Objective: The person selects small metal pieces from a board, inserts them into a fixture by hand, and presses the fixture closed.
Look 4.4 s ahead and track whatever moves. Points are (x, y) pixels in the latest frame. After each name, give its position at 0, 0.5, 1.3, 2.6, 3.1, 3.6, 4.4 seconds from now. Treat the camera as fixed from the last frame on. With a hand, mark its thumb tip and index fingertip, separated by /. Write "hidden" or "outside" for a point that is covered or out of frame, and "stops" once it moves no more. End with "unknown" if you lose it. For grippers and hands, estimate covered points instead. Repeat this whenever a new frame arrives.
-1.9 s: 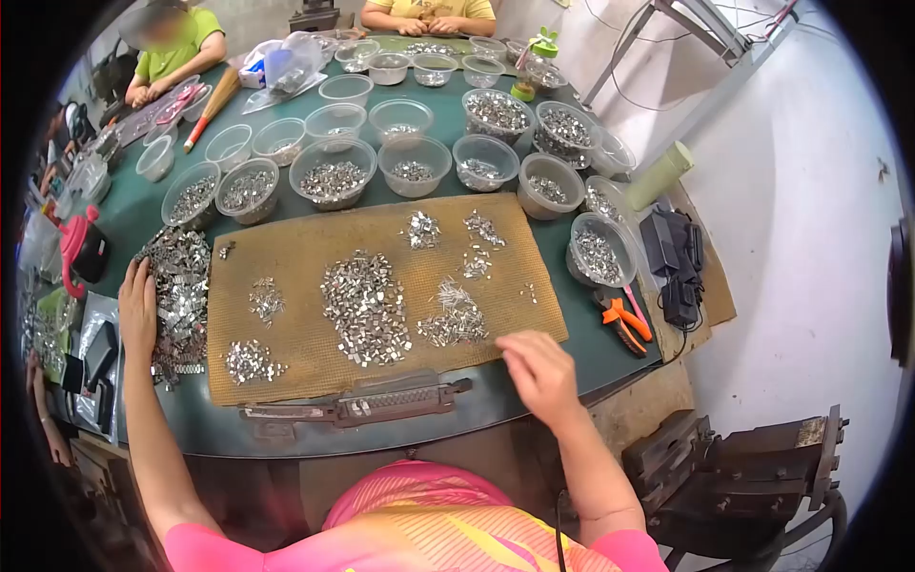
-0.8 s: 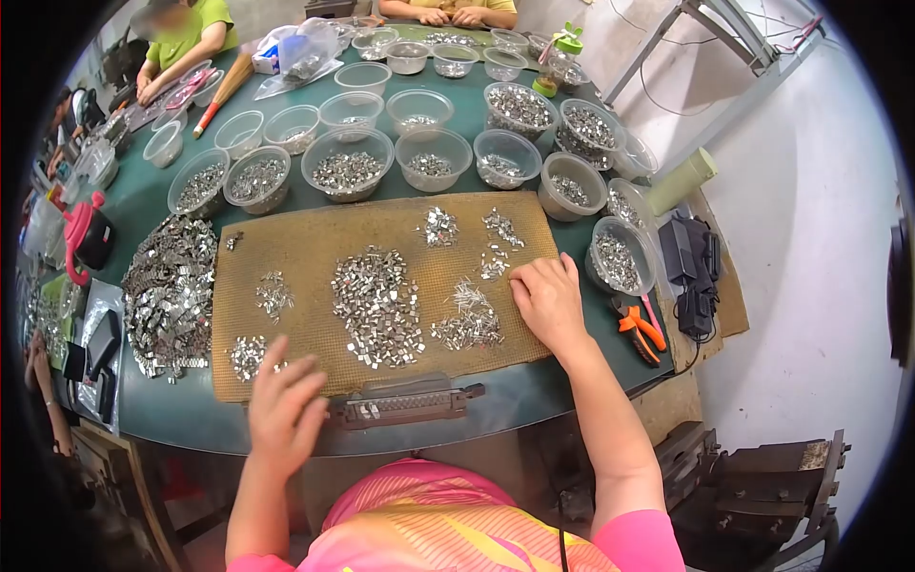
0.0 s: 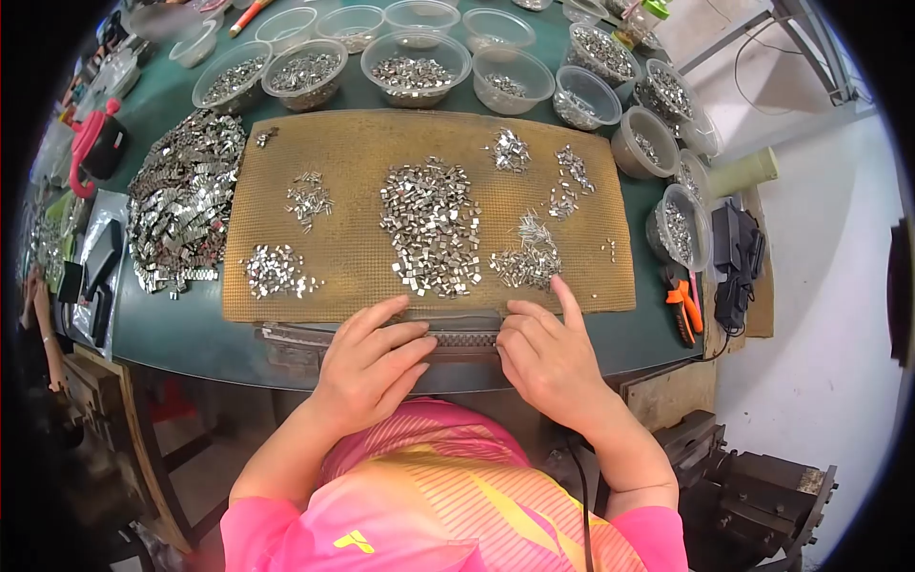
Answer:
left hand: (417, 365)/(428, 343) (414, 365)/(425, 345) (405, 351)/(421, 330) (596, 269)/(596, 263) (560, 265)/(561, 254) (467, 354)/(472, 342) (473, 350)/(482, 334)
right hand: (505, 347)/(504, 341) (503, 350)/(507, 343) (594, 294)/(604, 266) (613, 286)/(622, 285) (614, 286)/(620, 285) (501, 351)/(504, 342) (611, 305)/(612, 297)

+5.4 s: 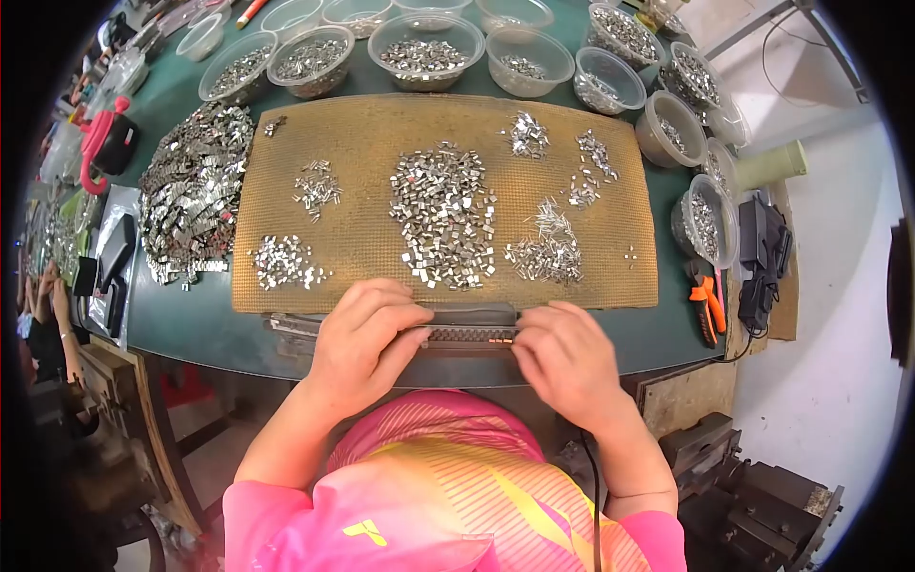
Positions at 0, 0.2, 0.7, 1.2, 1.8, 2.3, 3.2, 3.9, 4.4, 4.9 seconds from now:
left hand: (419, 332)/(422, 314) (418, 335)/(419, 317) (415, 338)/(416, 322) (305, 307)/(299, 297) (288, 324)/(279, 315) (269, 310)/(260, 300) (290, 305)/(291, 295) (299, 297)/(293, 291) stops
right hand: (519, 342)/(523, 333) (493, 346)/(494, 333) (496, 349)/(492, 338) (514, 332)/(512, 318) (313, 279)/(281, 249) (397, 307)/(355, 283) (342, 265)/(342, 257) (344, 268)/(343, 259) (454, 317)/(448, 308) (476, 342)/(474, 332)

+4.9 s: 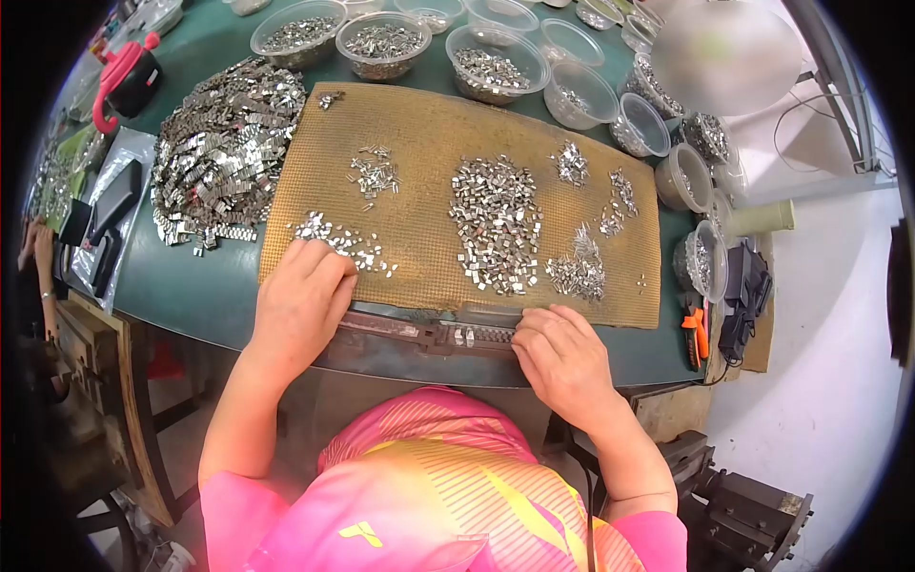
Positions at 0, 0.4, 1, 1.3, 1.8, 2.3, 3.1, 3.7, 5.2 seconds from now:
left hand: (347, 279)/(345, 272) (461, 333)/(464, 324) (478, 353)/(493, 337) (351, 289)/(353, 276) (362, 288)/(364, 277) (366, 286)/(369, 273) (391, 283)/(386, 276) (375, 283)/(382, 275) (364, 286)/(360, 277)
right hand: (517, 345)/(521, 335) (514, 345)/(523, 336) (519, 347)/(528, 337) (500, 343)/(512, 334) (398, 269)/(409, 264) (409, 273)/(410, 266) (501, 314)/(504, 305) (525, 346)/(528, 336) (409, 273)/(410, 262)

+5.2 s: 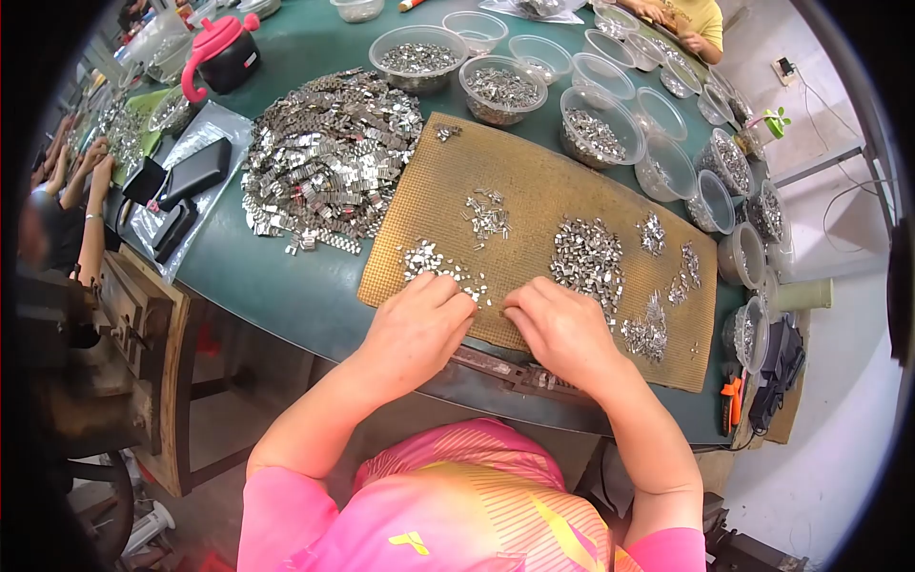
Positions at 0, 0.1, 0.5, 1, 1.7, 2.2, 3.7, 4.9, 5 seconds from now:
left hand: (466, 320)/(466, 312) (466, 321)/(465, 312) (461, 316)/(462, 309) (533, 371)/(539, 363) (526, 365)/(539, 357) (467, 314)/(475, 302) (484, 321)/(485, 311) (548, 392)/(561, 378) (548, 389)/(558, 374)
right hand: (510, 315)/(514, 306) (510, 316)/(511, 306) (513, 320)/(518, 315) (586, 394)/(592, 385) (584, 385)/(586, 375) (499, 311)/(494, 301) (588, 391)/(594, 381) (607, 377)/(610, 364) (613, 365)/(613, 349)

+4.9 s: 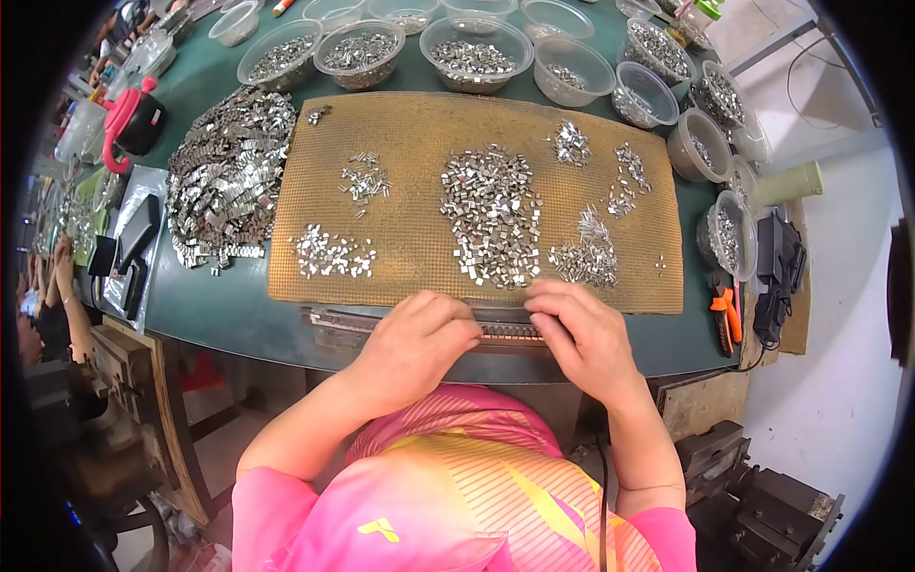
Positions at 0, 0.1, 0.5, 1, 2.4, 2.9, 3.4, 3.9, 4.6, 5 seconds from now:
left hand: (469, 347)/(473, 330) (468, 345)/(470, 326) (476, 343)/(480, 322) (508, 301)/(519, 283) (481, 315)/(482, 302) (527, 340)/(534, 329) (485, 298)/(495, 285) (491, 304)/(505, 290) (493, 292)/(499, 280) (493, 301)/(501, 291)
right hand: (536, 319)/(534, 303) (541, 302)/(533, 284) (547, 318)/(530, 295) (552, 293)/(549, 277) (546, 288)/(552, 278) (555, 307)/(560, 299) (549, 332)/(549, 321) (543, 303)/(549, 293) (536, 295)/(538, 281) (531, 327)/(538, 316)

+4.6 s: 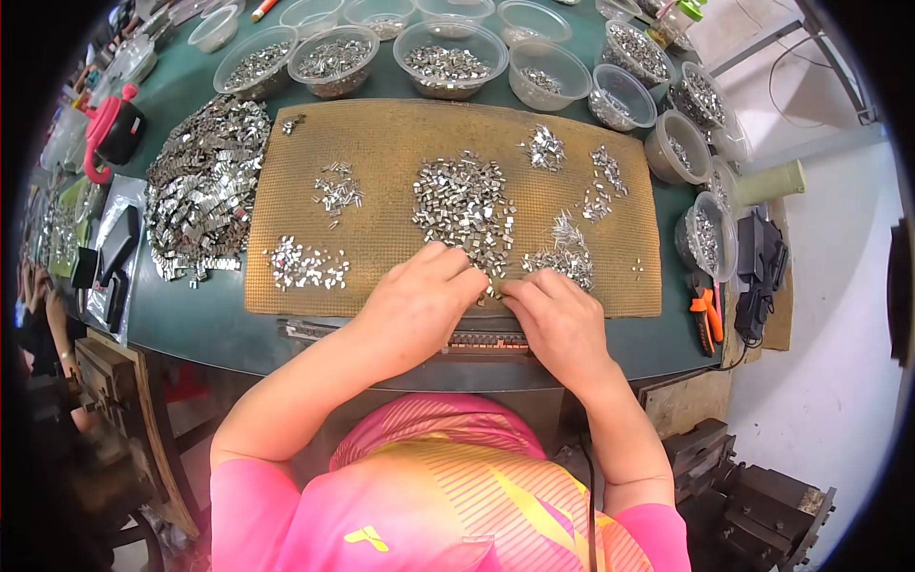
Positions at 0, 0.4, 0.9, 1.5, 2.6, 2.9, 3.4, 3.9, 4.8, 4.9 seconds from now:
left hand: (467, 301)/(472, 289) (467, 310)/(475, 300) (450, 311)/(446, 301) (472, 347)/(479, 334) (468, 303)/(465, 293) (437, 309)/(440, 296) (450, 341)/(450, 330) (433, 332)/(435, 319) (438, 342)/(433, 330) (439, 340)/(434, 330)
right hand: (511, 303)/(511, 289) (505, 335)/(512, 324) (500, 312)/(510, 300) (505, 327)/(509, 318) (508, 297)/(513, 293) (480, 344)/(481, 333) (492, 295)/(501, 291) (476, 341)/(477, 328) (476, 298)/(485, 296) (475, 310)/(482, 306)

